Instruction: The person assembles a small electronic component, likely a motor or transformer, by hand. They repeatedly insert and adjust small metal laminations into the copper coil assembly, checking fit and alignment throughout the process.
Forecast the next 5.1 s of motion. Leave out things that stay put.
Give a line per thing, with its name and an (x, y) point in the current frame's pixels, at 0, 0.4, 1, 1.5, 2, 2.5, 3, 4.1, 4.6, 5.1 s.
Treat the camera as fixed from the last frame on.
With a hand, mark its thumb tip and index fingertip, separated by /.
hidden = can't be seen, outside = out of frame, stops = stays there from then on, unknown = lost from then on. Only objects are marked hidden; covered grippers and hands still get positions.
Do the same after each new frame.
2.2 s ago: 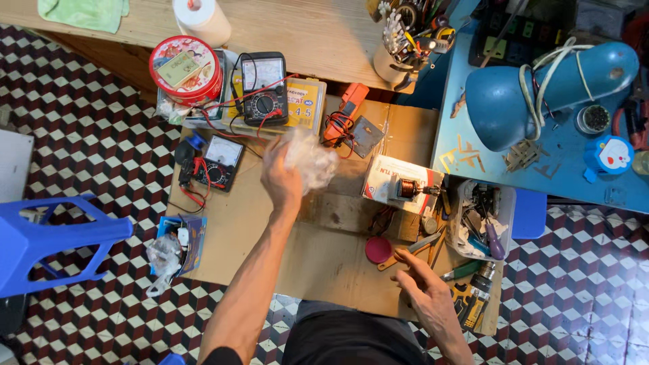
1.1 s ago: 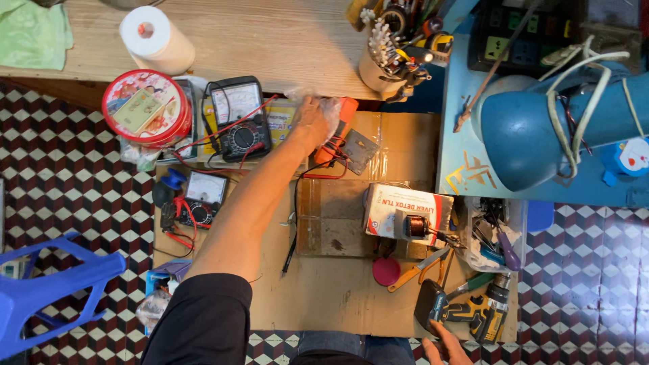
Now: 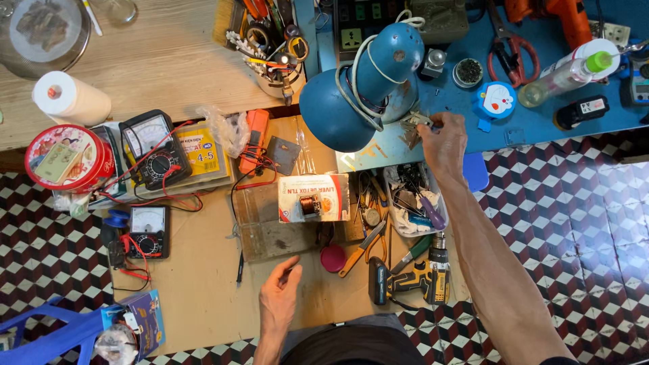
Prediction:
copper coil transformer assembly: (309, 206) (309, 206) (309, 206) (309, 206) (309, 206) (309, 206) (309, 206) (309, 206) (310, 192) (311, 193)
thin metal lamination: hidden hidden (411, 141) (391, 157) (348, 216) (348, 208) (319, 244) (287, 230) (295, 197) (297, 197)
left hand: (297, 269)/(294, 260) (335, 268)/(333, 257) (349, 264)/(347, 255) (345, 267)/(342, 256) (297, 244)/(290, 231) (304, 223)/(278, 184) (316, 266)/(312, 252) (277, 243)/(289, 238) (280, 199)/(286, 190) (287, 197)/(291, 188)
right hand: (419, 125)/(432, 116) (433, 120)/(438, 114) (413, 147)/(418, 147) (397, 163)/(402, 165) (358, 210)/(360, 206) (360, 208)/(359, 206) (323, 251)/(325, 238) (294, 245)/(291, 249) (317, 215)/(321, 175) (314, 210)/(318, 174)

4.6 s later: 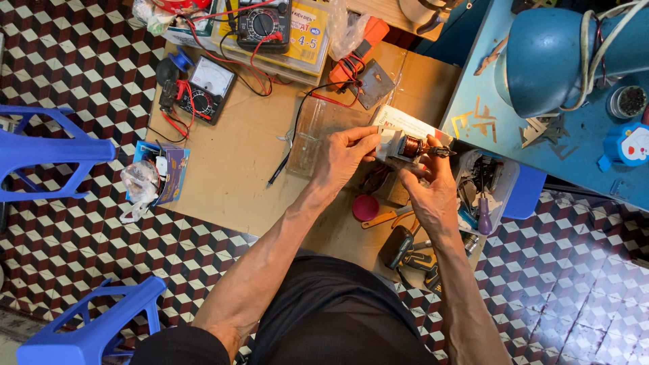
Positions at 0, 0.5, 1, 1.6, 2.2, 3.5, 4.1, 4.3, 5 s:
thin metal lamination: hidden hidden hidden hidden hidden (540, 140) (521, 147) (494, 168) (469, 166)
left hand: (376, 138)/(380, 131) (386, 139)/(389, 132) (394, 140)/(394, 131) (394, 145)/(393, 137) (399, 165)/(393, 136) (427, 235)/(422, 201) (455, 221)/(448, 197) (490, 183)/(482, 159) (472, 175)/(465, 158)
right hand: (403, 173)/(428, 136) (404, 166)/(426, 133) (403, 167)/(425, 131) (404, 167)/(425, 132) (403, 164)/(423, 137) (538, 151)/(543, 153) (523, 163)/(529, 161) (496, 184)/(503, 184) (513, 168)/(515, 166)

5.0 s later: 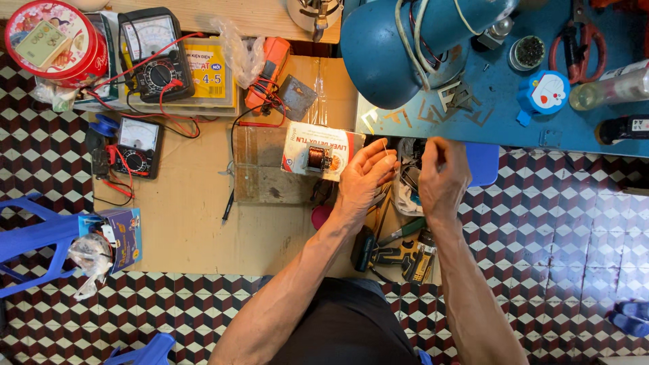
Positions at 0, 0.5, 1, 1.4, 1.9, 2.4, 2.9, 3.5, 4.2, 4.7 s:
thin metal lamination: (386, 151) (382, 172) (386, 165) (384, 171) (389, 172) (389, 173) (391, 173) (378, 187) (331, 171) (336, 169)
left hand: (388, 159)/(385, 143) (385, 179)/(379, 163) (384, 175)/(386, 152) (382, 181)/(385, 156) (376, 165)/(385, 165) (375, 166)/(382, 161) (380, 167)/(382, 162) (339, 211)/(346, 200) (302, 186)/(299, 142) (303, 183)/(299, 145)
right hand: (427, 142)/(429, 139) (415, 143)/(422, 128) (398, 180)/(400, 175) (391, 191)/(391, 179) (395, 182)/(396, 175) (394, 182)/(394, 173) (394, 183)/(396, 176) (396, 182)/(393, 180) (342, 163)/(338, 165) (354, 167)/(350, 169)

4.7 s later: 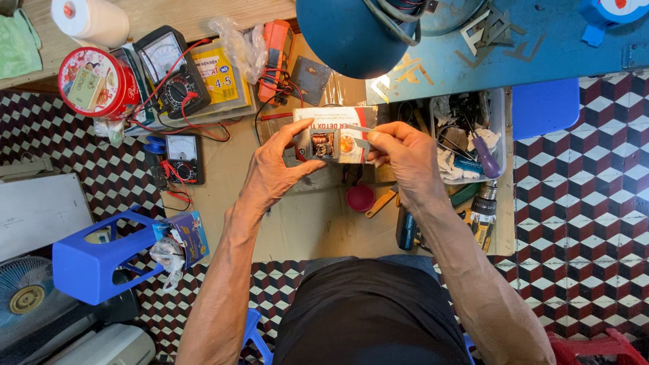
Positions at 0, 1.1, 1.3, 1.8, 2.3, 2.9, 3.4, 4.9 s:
thin metal lamination: (354, 142) (357, 196) (369, 165) (346, 145) (345, 146) (341, 147) (338, 145) (333, 140)
left hand: (320, 164)/(308, 123) (346, 203)/(351, 197) (327, 197)/(321, 180) (320, 169)/(310, 121) (319, 165)/(313, 126) (322, 167)/(313, 129) (320, 169)/(310, 132) (322, 168)/(307, 137)
right hand: (373, 136)/(370, 138) (369, 194)/(366, 192) (385, 161)/(381, 164) (359, 151)/(357, 154) (355, 146)/(354, 150) (350, 146)/(349, 152) (346, 148)/(347, 153) (341, 143)/(343, 148)

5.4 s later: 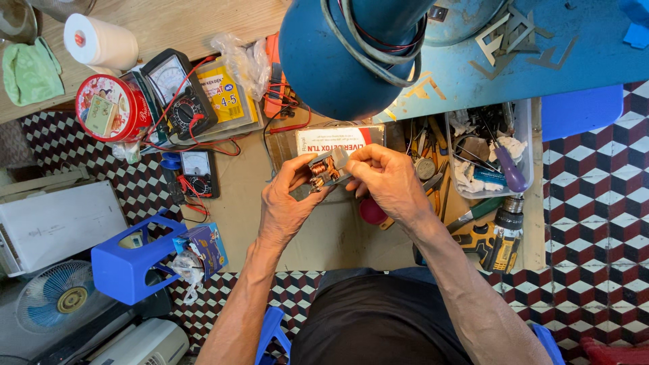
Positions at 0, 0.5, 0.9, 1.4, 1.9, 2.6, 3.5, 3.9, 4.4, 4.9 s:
copper coil transformer assembly: (322, 170) (324, 170) (324, 169) (325, 169) (328, 165) (329, 159) (335, 156) (336, 156) (337, 159) (337, 161)
left hand: (329, 188)/(313, 157) (331, 188)/(315, 157) (333, 187)/(315, 155) (332, 186)/(315, 153) (329, 185)/(314, 150) (330, 184)/(316, 144) (338, 172)/(315, 145) (343, 172)/(316, 150) (337, 180)/(321, 136) (329, 178)/(320, 146)
right hand: (349, 165)/(345, 167) (346, 163)/(347, 167) (346, 162)/(351, 167) (343, 160)/(346, 165) (347, 158)/(350, 159) (347, 156)/(350, 152) (327, 172)/(347, 160) (330, 172)/(342, 153) (347, 181)/(342, 137) (351, 178)/(342, 140)

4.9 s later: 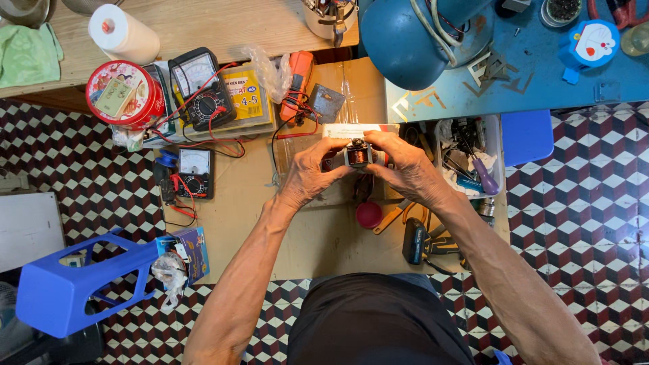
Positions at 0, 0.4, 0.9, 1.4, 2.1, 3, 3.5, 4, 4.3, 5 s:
copper coil transformer assembly: (358, 155) (355, 156) (353, 156) (349, 159) (344, 158) (348, 150) (353, 148) stops
thin metal lamination: hidden hidden hidden hidden hidden hidden hidden (502, 60) (503, 56) (459, 140)
left hand: (349, 170)/(345, 141) (351, 172)/(339, 147) (354, 173)/(335, 152) (346, 177)/(330, 158) (364, 157)/(334, 154) (359, 163)/(346, 135) (365, 163)/(358, 131) (363, 171)/(333, 113) (345, 199)/(296, 156) (448, 157)/(446, 142)
right hand: (368, 170)/(366, 137) (366, 171)/(364, 134) (367, 176)/(369, 148) (365, 183)/(366, 153) (410, 160)/(409, 140) (445, 117)/(445, 111) (473, 81)/(495, 54) (485, 74)/(509, 46) (491, 69)/(510, 49) (478, 146)/(483, 123)

